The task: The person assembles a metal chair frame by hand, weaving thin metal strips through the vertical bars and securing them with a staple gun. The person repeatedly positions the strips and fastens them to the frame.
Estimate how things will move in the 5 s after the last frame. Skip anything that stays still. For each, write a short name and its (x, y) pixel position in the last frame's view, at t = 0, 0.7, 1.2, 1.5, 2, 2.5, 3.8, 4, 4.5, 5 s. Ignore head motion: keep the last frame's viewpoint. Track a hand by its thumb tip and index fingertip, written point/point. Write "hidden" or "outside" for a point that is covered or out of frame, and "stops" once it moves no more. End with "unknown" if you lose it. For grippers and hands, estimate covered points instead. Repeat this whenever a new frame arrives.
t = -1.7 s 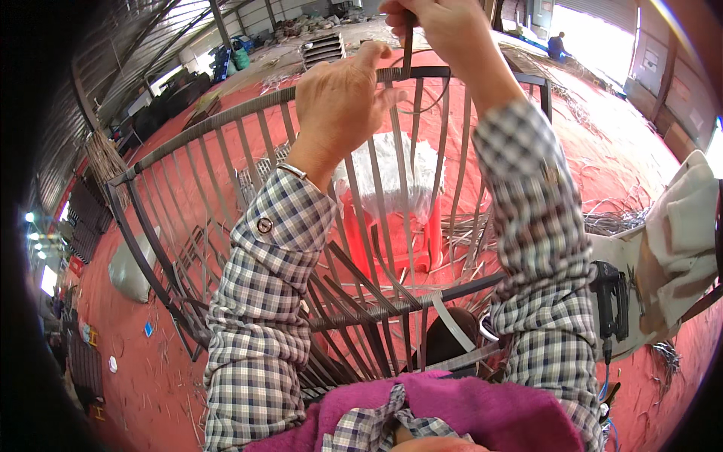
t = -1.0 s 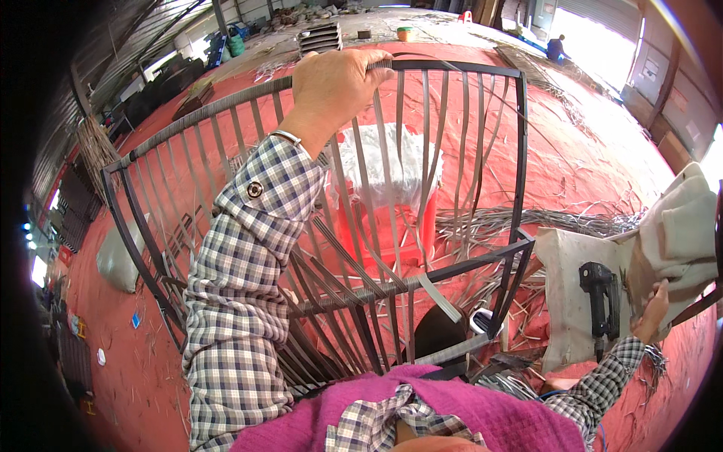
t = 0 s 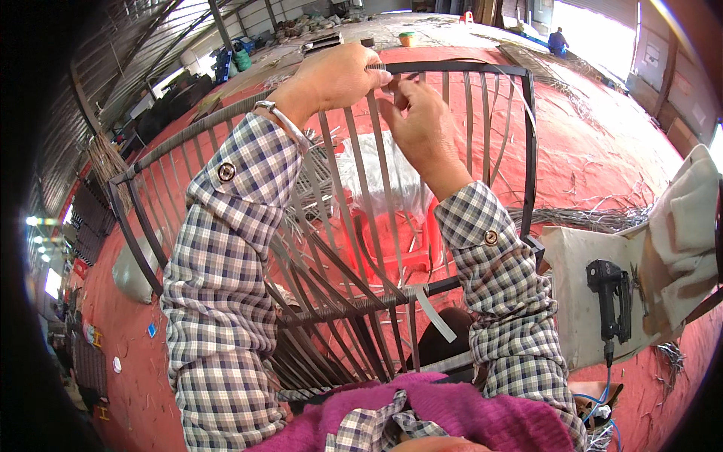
metal chair frame with grey woven strips: (333, 243) (324, 248) (329, 247) (319, 250) (334, 233) (353, 234) (339, 261) (347, 267) (347, 279) (340, 297)
long grey weaving strip: (474, 63) (400, 101) (437, 89) (446, 59) (451, 49) (381, 164) (412, 302) (423, 339) (412, 378) (420, 387)
left hand: (382, 76)/(368, 74) (391, 78)/(377, 56) (410, 72)/(405, 52) (396, 70)/(391, 52) (384, 68)/(377, 55) (399, 62)/(390, 61) (340, 170)/(341, 171) (422, 316)/(426, 308) (421, 344)/(418, 342) (436, 374)/(442, 352)
right hand: (380, 103)/(394, 101) (435, 67)/(405, 85) (391, 35)/(404, 47) (487, 93)/(483, 84) (640, 315)/(633, 309) (375, 171)/(382, 138) (424, 342)/(420, 350) (428, 356)/(423, 363) (439, 400)/(442, 380) (426, 384)/(419, 388)

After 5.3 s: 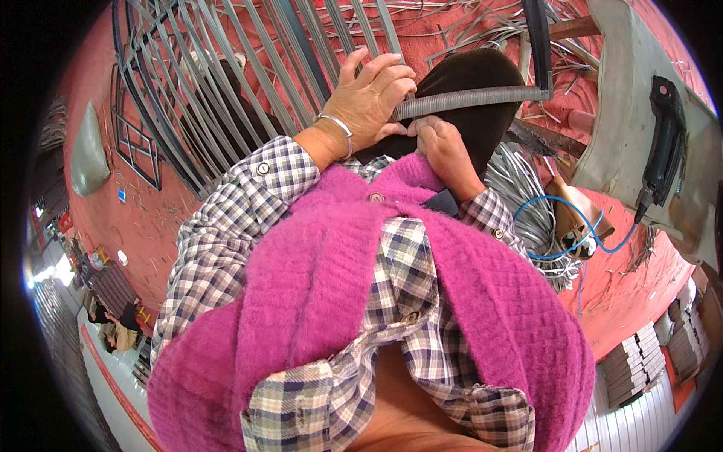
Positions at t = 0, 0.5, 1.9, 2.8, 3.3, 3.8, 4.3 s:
metal chair frame with grey woven strips: (294, 23) outside outside outside stops
long grey weaving strip: (401, 113) (395, 44) hidden hidden hidden hidden hidden
left hand: (399, 129)/(413, 87) (424, 125)/(421, 121) outside outside outside outside outside
right hand: (419, 127)/(411, 135) (447, 101)/(435, 97) outside outside outside unknown

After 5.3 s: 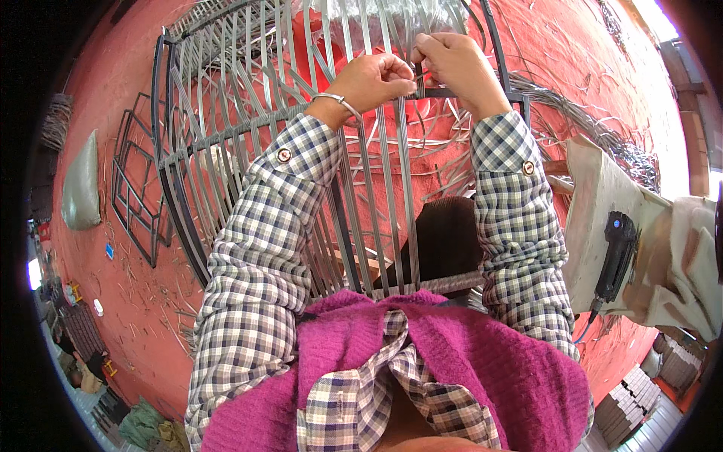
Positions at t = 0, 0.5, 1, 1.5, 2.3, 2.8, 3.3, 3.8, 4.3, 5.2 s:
metal chair frame with grey woven strips: (322, 113) (324, 108) (325, 105) (318, 108) (319, 107) (318, 108) (317, 99) (337, 73) (372, 23) outside
black staple gun: (616, 254) (616, 254) (619, 246) (621, 227) (496, 120) (501, 118) (550, 153) (635, 214) (649, 203) (649, 203)
short grey wrapping strip: (419, 77) (419, 69) (412, 79) (402, 66) (405, 60) (404, 61) (425, 31) outside hidden hidden
left hand: (411, 86)/(406, 77) (413, 73)/(406, 69) (411, 60)/(392, 72) (409, 58)/(395, 68) (416, 61)/(404, 69) (416, 61)/(407, 67) (426, 73)/(402, 82) (479, 63)/(439, 66) (513, 104)/(485, 87) unknown
right hand: (420, 41)/(415, 60) (416, 42)/(412, 56) (634, 250)/(645, 247) (617, 243)/(629, 239) (499, 129)/(505, 152) (500, 128)/(509, 154) (537, 152)/(541, 158) (624, 225)/(638, 227) (608, 54)/(598, 42) unknown

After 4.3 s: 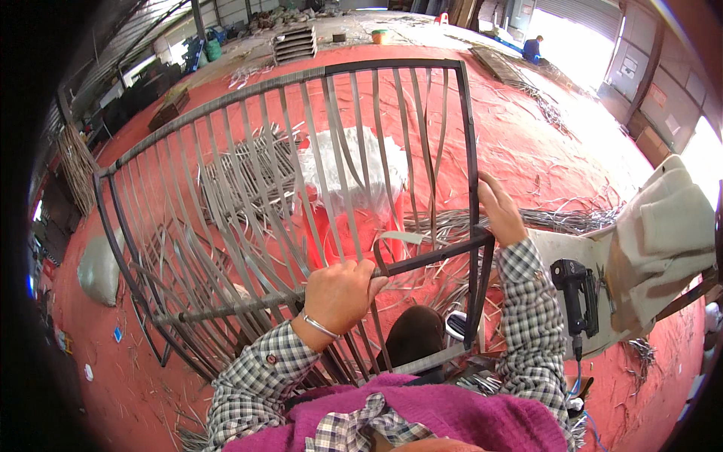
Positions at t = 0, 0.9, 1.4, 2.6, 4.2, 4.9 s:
metal chair frame with grey woven strips: (305, 243) (260, 218) (260, 227) (301, 282) (337, 316) (342, 307)
left hand: (380, 279)/(364, 274) (297, 40)/(304, 18) (311, 33)/(317, 11) (329, 277)/(329, 260) (333, 330)/(336, 325) (365, 333)/(360, 316)
right hand: (483, 187)/(481, 174) (481, 130)/(489, 106) (330, 74)/(329, 85) (364, 277)/(365, 272) (446, 336)/(429, 343) (451, 323)/(432, 327)

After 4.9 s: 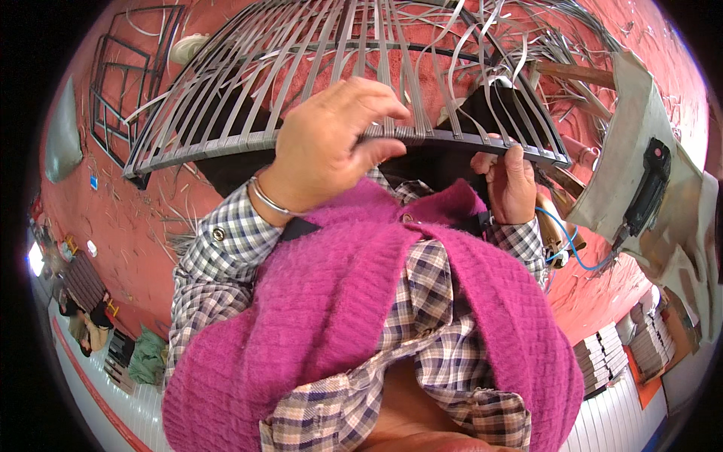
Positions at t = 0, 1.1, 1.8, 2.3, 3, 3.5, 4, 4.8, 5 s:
metal chair frame with grey woven strips: (350, 73) (393, 56) (396, 52) (422, 47) (421, 33) (422, 33) (441, 27) (450, 9) (433, 10)
long grey weaving strip: hidden (461, 147) (489, 115) (510, 130) (551, 106) (558, 103) (512, 75) (567, 143) (539, 33)
left hand: (402, 146)/(396, 110) (449, 128)/(467, 105) (461, 134)/(466, 106) (478, 114)/(488, 87) (469, 97)/(476, 71) (480, 107)/(489, 75) (498, 111)/(510, 64) (499, 79)/(519, 52) (489, 85)/(500, 58)
right hand: (520, 147)/(488, 137) (463, 169)/(465, 172) (465, 74)/(458, 85) (530, 179)/(517, 183) (484, 130)/(484, 109) (505, 168)/(494, 169) (517, 61)/(502, 40) (649, 320)/(644, 315) (636, 278)/(651, 262)

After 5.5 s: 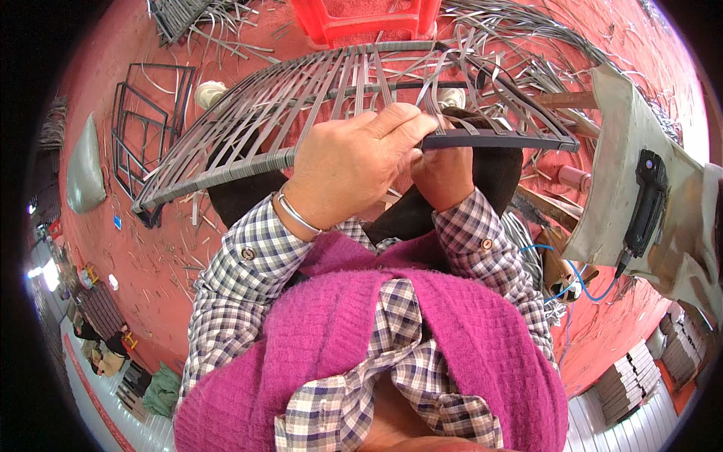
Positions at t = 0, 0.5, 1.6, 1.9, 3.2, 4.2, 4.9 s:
metal chair frame with grey woven strips: (350, 96) (349, 97) (351, 73) (304, 44) (203, 110) (231, 72) (243, 58)
long grey weaving strip: (435, 113) (433, 172) (435, 91) outside (650, 141) hidden hidden
left hand: (413, 156)/(424, 125) (409, 157)/(415, 127) (417, 117)/(428, 88) (378, 35)/(378, 4) unknown
right hand: (409, 146)/(414, 134) (468, 223)/(433, 237) (415, 81)/(386, 65) (628, 52)/(613, 56) (646, 38)/(607, 16) unknown

